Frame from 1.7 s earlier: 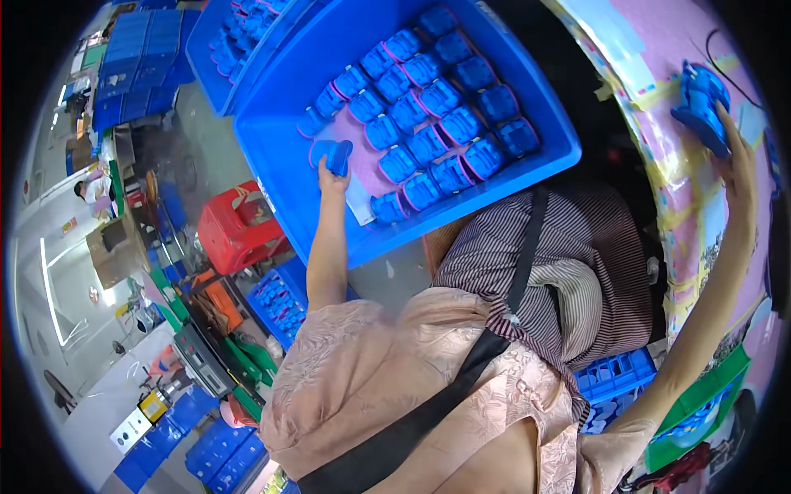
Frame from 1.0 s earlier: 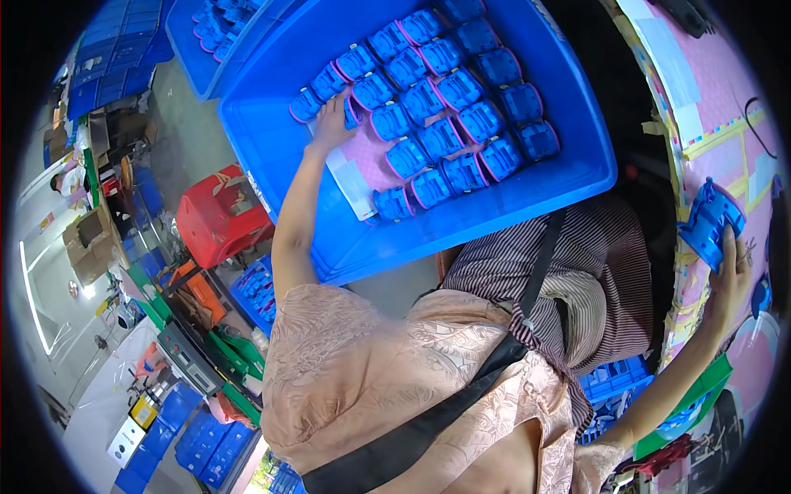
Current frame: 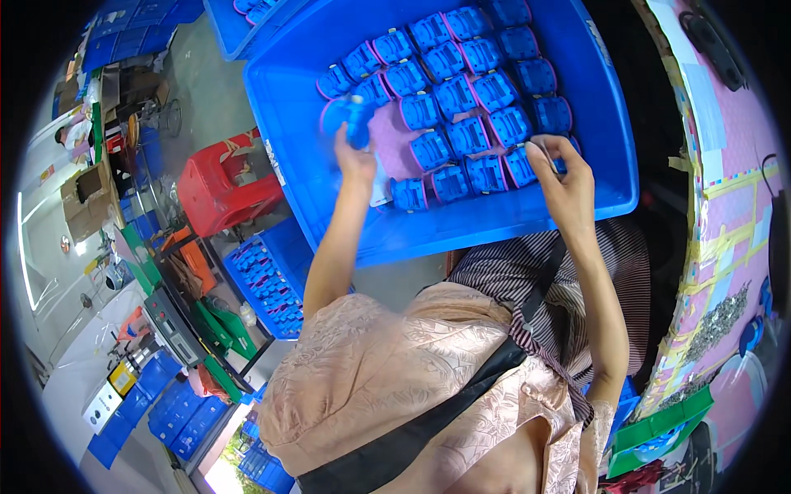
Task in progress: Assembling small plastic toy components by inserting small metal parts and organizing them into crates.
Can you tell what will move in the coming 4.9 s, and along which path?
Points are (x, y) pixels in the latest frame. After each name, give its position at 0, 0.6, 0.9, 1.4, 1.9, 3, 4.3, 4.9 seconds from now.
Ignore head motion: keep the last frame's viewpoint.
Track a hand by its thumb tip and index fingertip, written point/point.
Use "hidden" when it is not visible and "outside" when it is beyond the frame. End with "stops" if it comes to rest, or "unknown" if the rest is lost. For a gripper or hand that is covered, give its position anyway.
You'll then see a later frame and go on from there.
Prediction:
blue toy housing with pink rim: (347, 120) (355, 105) hidden hidden hidden hidden hidden hidden
blue toy housing with pink rim: hidden hidden hidden (754, 364) (702, 360) (688, 335) (708, 341) (708, 341)
small thin screwdriver: hidden hidden hidden hidden (696, 374) (680, 413) hidden (682, 374)
blue battery cover with tape: hidden hidden hidden (742, 338) (699, 330) hidden hidden hidden
left hand: (347, 122)/(353, 117) (395, 90)/(383, 78) (353, 65)/(338, 67) (742, 249)/(730, 254) (695, 349)/(707, 308) (706, 302)/(699, 292) (720, 320)/(718, 290) (723, 319)/(720, 289)
right hand: (529, 148)/(535, 143) (600, 235)/(600, 230) (766, 277)/(768, 284) (742, 359)/(746, 345) (689, 368)/(713, 363) (694, 416)/(693, 401) (690, 350)/(696, 341) (693, 353)/(698, 345)

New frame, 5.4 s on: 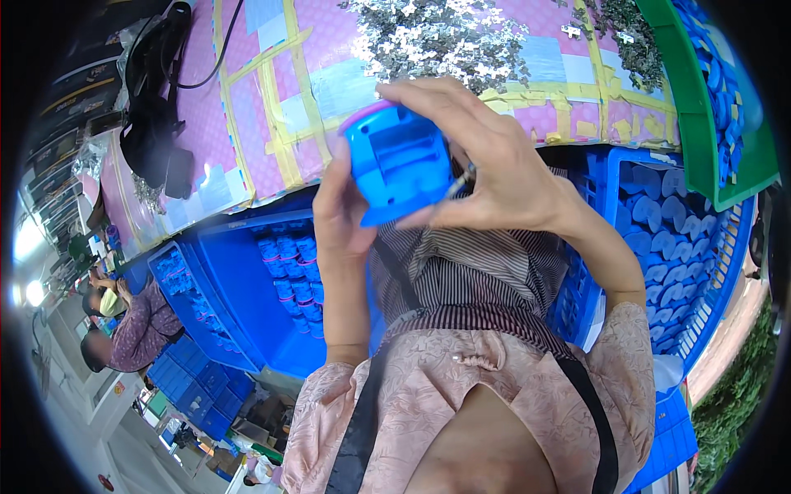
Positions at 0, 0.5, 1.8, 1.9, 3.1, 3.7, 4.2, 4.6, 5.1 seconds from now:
blue toy housing with pink rim: (398, 163) (421, 170) (402, 124) (402, 124) (391, 127) (397, 139) (400, 143) (397, 146) (405, 145)
small thin screwdriver: (460, 183) (484, 124) hidden hidden hidden hidden (533, 101) (504, 135) (505, 131)
left hand: (332, 144)/(363, 114) (300, 157)/(374, 138) (330, 117)/(401, 78) (329, 119)/(399, 80) (388, 110)/(388, 84) (367, 122)/(402, 88) (377, 128)/(403, 100) (400, 139)/(385, 94) (431, 155)/(384, 86)
right hand: (414, 221)/(391, 87) (447, 219)/(451, 66) (453, 65)/(445, 55) (451, 66)/(443, 56) (545, 38)/(543, 13) (528, 38)/(524, 28) (462, 89)/(452, 84) (455, 120)/(433, 103) (452, 132)/(442, 111)

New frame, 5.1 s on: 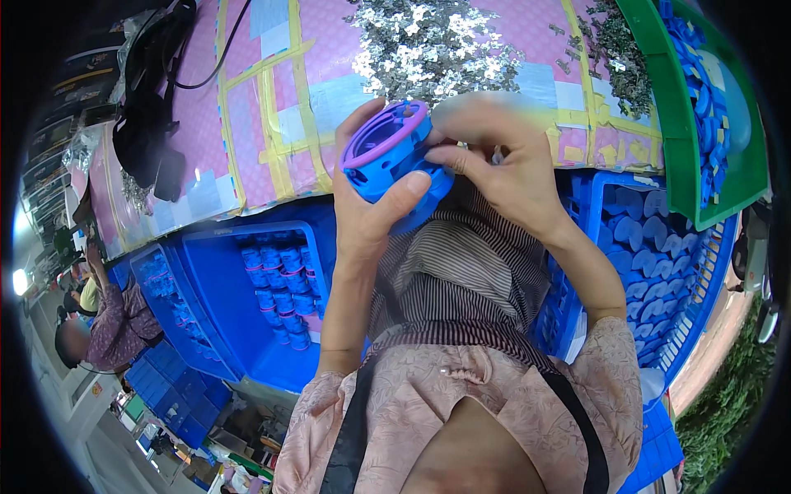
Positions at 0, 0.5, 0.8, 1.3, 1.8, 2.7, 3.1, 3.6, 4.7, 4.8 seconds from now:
blue toy housing with pink rim: (398, 164) (346, 152) (328, 148) (227, 149) (213, 148) stops
blue toy housing with pink rim: outside outside outside outside (286, 165) (391, 189) (374, 173) (370, 170) (359, 150) (396, 169)
small thin screwdriver: (497, 156) (400, 160) (366, 32) outside hidden hidden (696, 97) hidden (492, 146) (442, 199)
blue battery cover with tape: hidden hidden hidden hidden hidden (393, 167) (663, 29) hidden hidden hidden
left hand: (427, 177)/(382, 105) (353, 150)/(329, 103) (317, 150)/(304, 100) (203, 155)/(212, 151) (288, 187)/(226, 106) (334, 138)/(386, 139) (321, 147)/(363, 132) (330, 136)/(356, 123) (292, 147)/(324, 114) (320, 148)/(347, 120)
right hand: (446, 154)/(438, 133) (397, 119)/(365, 111) (343, 118)/(340, 102) outside (344, 137)/(367, 173) (463, 171)/(438, 147) (660, 45)/(635, 48) (407, 201)/(446, 202) (443, 172)/(421, 101) (415, 237)/(411, 87)

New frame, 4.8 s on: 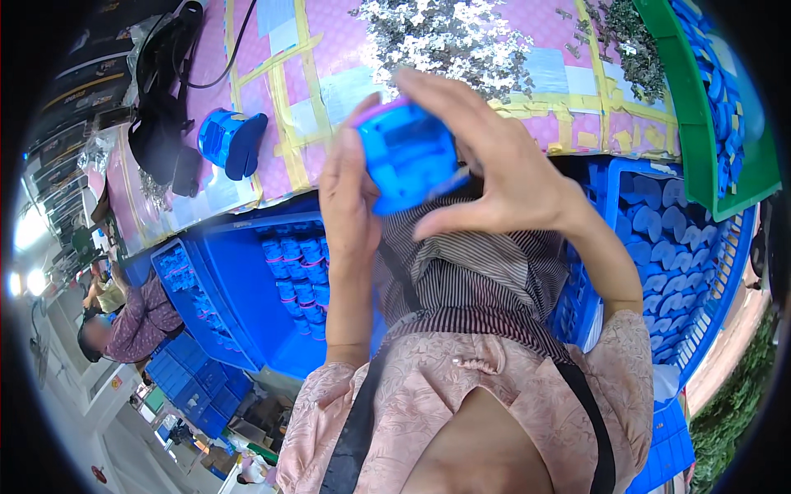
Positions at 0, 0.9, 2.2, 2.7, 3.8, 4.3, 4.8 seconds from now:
blue toy housing with pink rim: (231, 141) (231, 141) (231, 141) (231, 141) (231, 141) (231, 141) (246, 133)
blue toy housing with pink rim: (408, 154) (393, 174) (406, 133) (403, 145) (401, 140) (388, 154) (448, 132)
small thin screwdriver: (452, 183) hidden (484, 82) hidden (504, 134) (475, 106) (439, 131)
left hand: (333, 135)/(360, 108) (307, 171)/(412, 135) (397, 124)/(404, 101) (425, 135)/(390, 100) (406, 134)/(398, 99) (406, 170)/(386, 95) (233, 138)/(228, 148)
right hand: (427, 221)/(417, 73) (401, 114)/(398, 50) (435, 98)/(442, 88) (435, 107)/(440, 92) (452, 120)/(438, 98) (439, 133)/(430, 100) (468, 119)/(465, 102)

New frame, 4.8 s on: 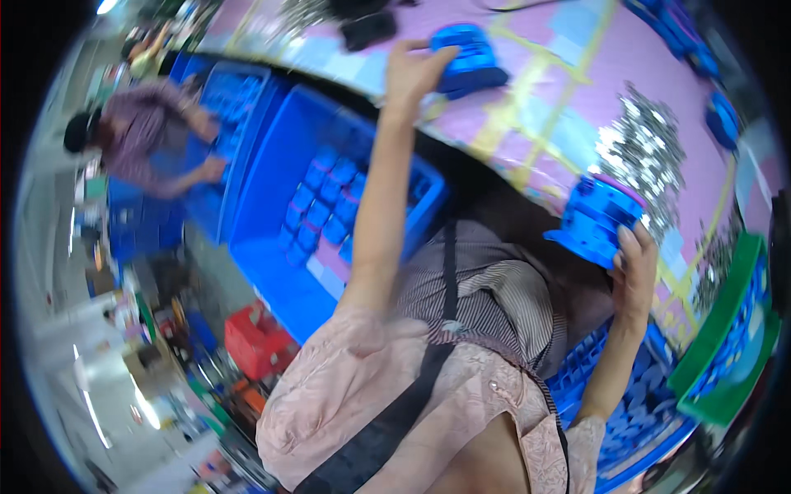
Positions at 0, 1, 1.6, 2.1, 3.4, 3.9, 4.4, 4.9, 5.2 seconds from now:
blue toy housing with pink rim: (466, 59) (335, 257) (330, 242) (293, 251) hidden hidden hidden hidden hidden
blue toy housing with pink rim: (598, 222) (518, 214) (472, 237) (380, 235) hidden hidden hidden hidden hidden
blue toy housing with pink rim: (722, 120) (722, 120) (722, 120) (722, 120) (731, 123) (698, 106) (575, 197) (576, 202) (572, 185)
small thin screwdriver: (623, 228) (564, 210) (510, 226) hidden hidden (730, 189) (688, 228) (625, 273) (632, 269)
left hand: (455, 50)/(427, 49) (331, 253)/(326, 249) (343, 248)/(326, 227) (349, 240)/(354, 214) (314, 168)/(300, 166) (592, 140)/(616, 146) (593, 172)/(591, 171) (595, 174)/(590, 171) (593, 171)/(582, 153)
right hand: (623, 231)/(621, 216) (536, 210)/(537, 206) (484, 234)/(483, 224) (384, 232)/(393, 218) (721, 126)/(743, 138) (691, 155)/(695, 163) (591, 243)/(595, 256) (593, 251)/(592, 265) (602, 240)/(599, 241)

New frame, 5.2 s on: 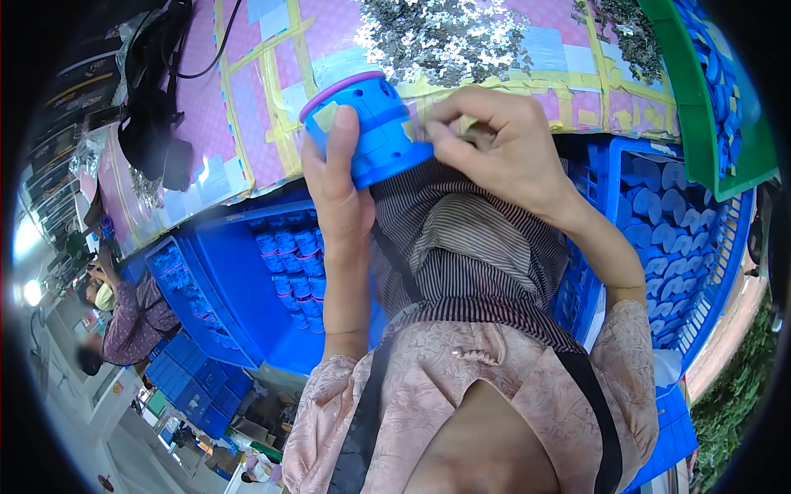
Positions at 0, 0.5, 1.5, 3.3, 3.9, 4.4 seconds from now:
blue toy housing with pink rim: (367, 127) (369, 126) (416, 147) (519, 132) (483, 125) (463, 115)
small thin screwdriver: (496, 130) (505, 108) (467, 183) hidden hidden hidden
left hand: (341, 112)/(346, 94) (338, 115)/(328, 97) (326, 131)/(378, 108) (368, 106)/(457, 110) (390, 103)/(438, 100) (392, 118)/(430, 109)
right hand: (429, 145)/(432, 146) (433, 128)/(422, 114) (418, 212)/(399, 80) (655, 17)/(637, 1) (568, 22)/(575, 16) (472, 124)/(464, 108)

